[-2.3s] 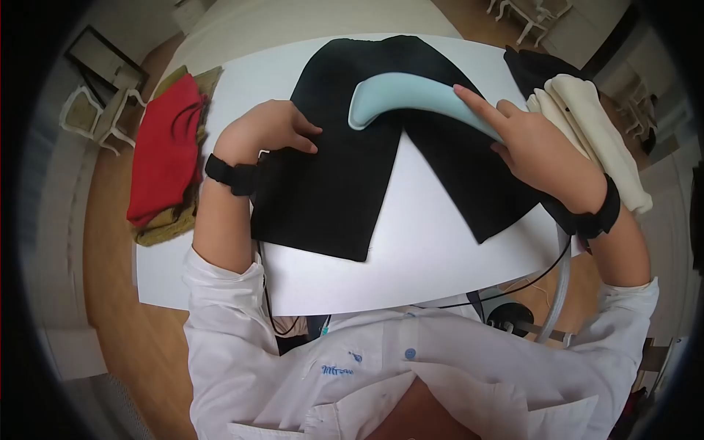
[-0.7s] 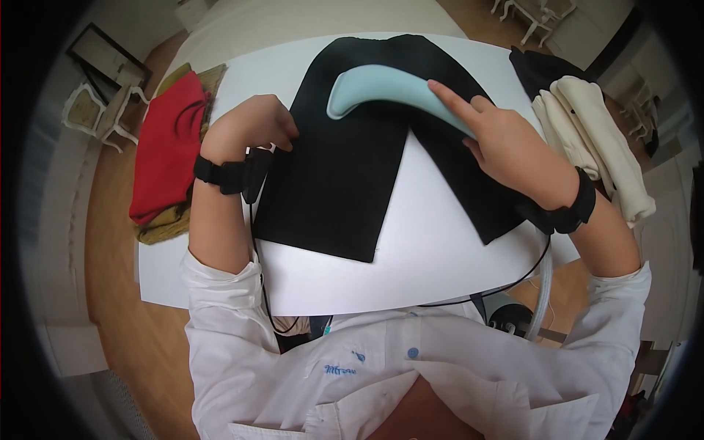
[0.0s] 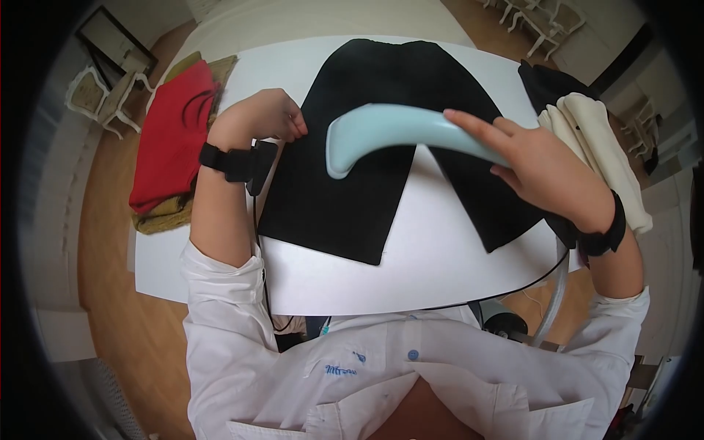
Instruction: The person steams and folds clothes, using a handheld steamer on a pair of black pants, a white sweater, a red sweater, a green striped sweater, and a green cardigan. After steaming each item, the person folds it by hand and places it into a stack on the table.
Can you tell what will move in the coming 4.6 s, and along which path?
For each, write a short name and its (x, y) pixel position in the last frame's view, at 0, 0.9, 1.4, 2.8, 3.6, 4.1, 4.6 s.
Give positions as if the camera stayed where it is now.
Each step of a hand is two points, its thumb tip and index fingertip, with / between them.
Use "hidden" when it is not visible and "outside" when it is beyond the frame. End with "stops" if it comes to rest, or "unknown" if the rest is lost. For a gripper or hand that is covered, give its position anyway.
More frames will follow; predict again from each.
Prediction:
light blue handheld steamer: (412, 125) (358, 60) (296, 164) (366, 194) (441, 115) (316, 81) (331, 75)
black pants: (380, 154) (380, 154) (380, 154) (380, 154) (391, 156) (355, 112) (362, 115)
left hand: (286, 139)/(297, 134) (265, 78)/(261, 63) (267, 91)/(260, 71) (285, 100)/(278, 76) (329, 181)/(331, 170) (346, 193)/(388, 164) (333, 148)/(340, 145)
right hand: (503, 166)/(456, 112) (426, 116)/(396, 60) (403, 192)/(337, 140) (484, 212)/(432, 173) (529, 175)/(498, 113) (394, 124)/(357, 67) (408, 121)/(376, 64)

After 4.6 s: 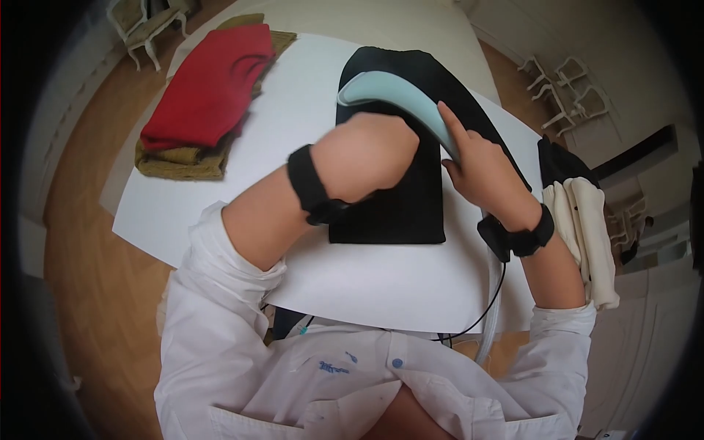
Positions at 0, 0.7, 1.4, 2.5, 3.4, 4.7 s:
light blue handheld steamer: (405, 96) (506, 144) (495, 121) (552, 119) (572, 146) (572, 146)
black pants: (421, 143) (429, 149) (425, 137) (425, 137) (412, 133) (478, 168)
left hand: (387, 163)/(392, 162) (391, 182)/(393, 170) (386, 221)/(421, 195) (363, 217)/(368, 215) (363, 97)/(355, 77) (447, 56)/(442, 26)
right hand: (450, 162)/(444, 103) (506, 225)/(517, 167) (483, 179)/(486, 124) (542, 149)/(550, 122) (477, 158)/(482, 136) (549, 107)/(528, 97)

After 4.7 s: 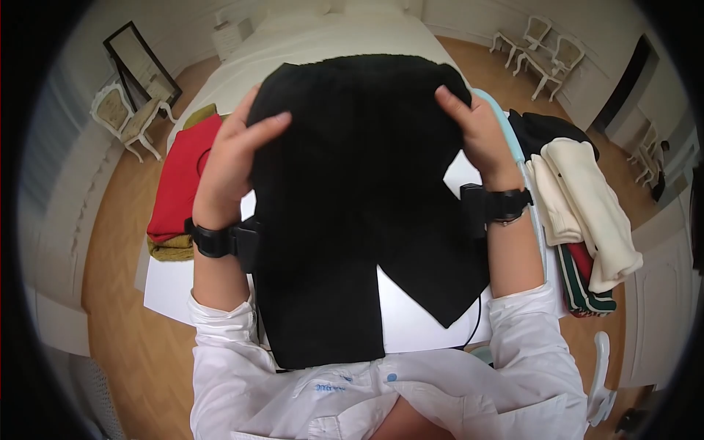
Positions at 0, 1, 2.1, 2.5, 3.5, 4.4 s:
black pants: (357, 198) (358, 177) (446, 13) (387, 201) (411, 216) (403, 224)
left hand: (285, 119)/(292, 85) (384, 180)/(316, 79) (228, 110)/(211, 73) (257, 145)/(250, 112) (364, 234)/(377, 222) (347, 191)/(344, 170)
right hand: (438, 92)/(423, 91) (370, 155)/(365, 91) unknown

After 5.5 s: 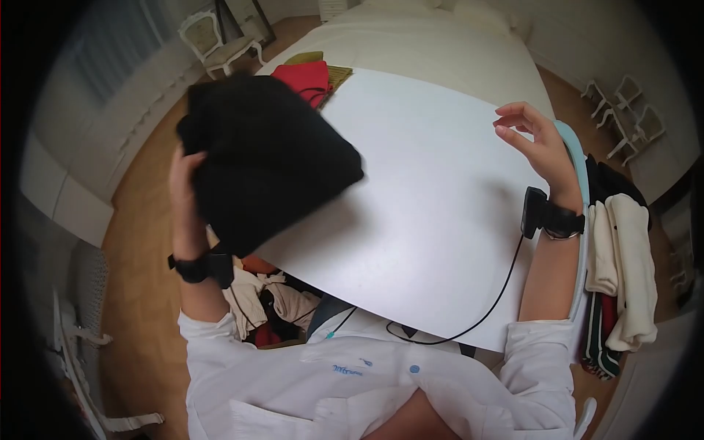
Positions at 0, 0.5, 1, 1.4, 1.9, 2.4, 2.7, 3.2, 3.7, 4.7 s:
black pants: (264, 154) (225, 195) (247, 173) (258, 171) stops
cream sweater with black lettering: (631, 267) (631, 267) (631, 267) (631, 267) (631, 267) (631, 267) (637, 262) (639, 260) (673, 212) (488, 164)
left hand: (199, 155)/(209, 137) (188, 198)/(186, 192) (209, 169)/(198, 167) (245, 173)/(237, 138) (285, 190)/(288, 140) (473, 190)/(513, 142) (451, 133)/(478, 90) (407, 104)/(437, 65) (414, 110)/(444, 71) (476, 163)/(470, 159)
right hand: (496, 130)/(498, 116) (485, 141)/(486, 130) (486, 143)/(487, 133) (487, 147)/(487, 136) (484, 162)/(486, 149) (623, 214)/(636, 205) (644, 271)/(650, 278) (656, 271)/(664, 261) unknown

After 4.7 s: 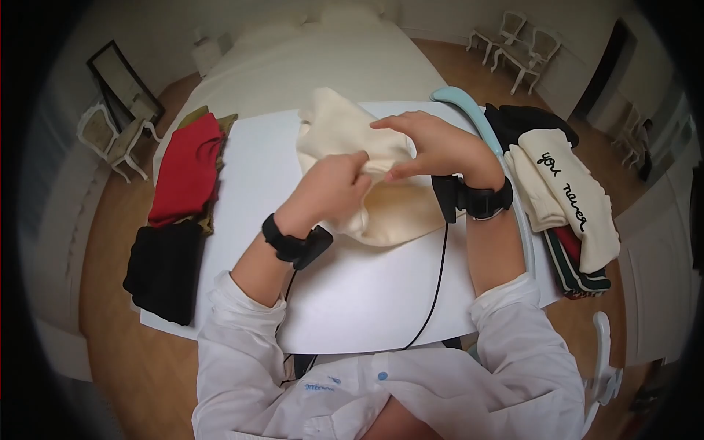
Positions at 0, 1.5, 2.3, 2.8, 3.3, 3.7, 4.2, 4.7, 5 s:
light blue handheld steamer: (472, 109) (472, 109) (472, 109) (472, 109) (472, 109) (472, 109) (461, 100) (463, 83) (426, 107)
cream sweater with black lettering: (368, 176) (335, 175) (346, 192) (344, 186) stops
right hand: (388, 162)/(379, 127) outside (383, 187)/(391, 138) unknown

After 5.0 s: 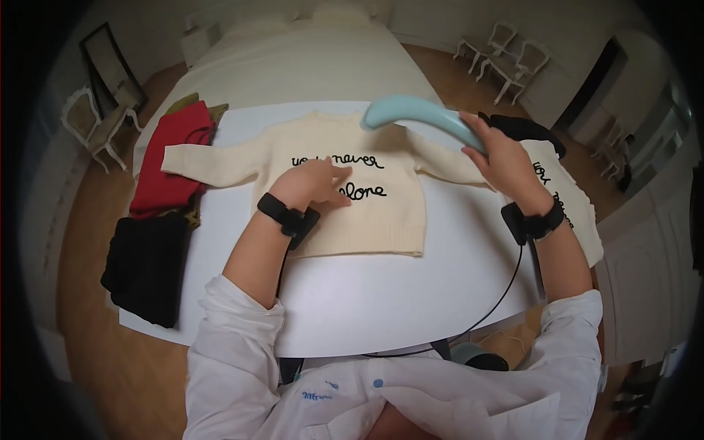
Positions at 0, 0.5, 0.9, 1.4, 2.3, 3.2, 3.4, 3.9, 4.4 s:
light blue handheld steamer: (427, 111) (355, 121) (325, 108) (419, 161) (432, 185) (416, 186) (435, 205) (335, 184) (419, 208)
cream sweater with black lettering: (341, 185) (341, 185) (341, 185) (341, 185) (341, 185) (341, 185) (341, 185) (332, 196) (356, 198)
left hand: (351, 209)/(353, 172) (371, 230)/(365, 178) (369, 230)/(366, 178) (352, 218)/(344, 182) (340, 210)/(322, 191) (270, 177)/(268, 156) (271, 177)/(269, 161) (269, 182)/(269, 166) (290, 190)/(289, 186)
right hand: (468, 151)/(464, 115) (399, 160)/(375, 120) (372, 135)/(348, 98) (471, 209)/(459, 168) (489, 236)/(473, 185) (482, 238)/(456, 190) (505, 254)/(478, 209) (421, 224)/(371, 182) (502, 233)/(454, 203)

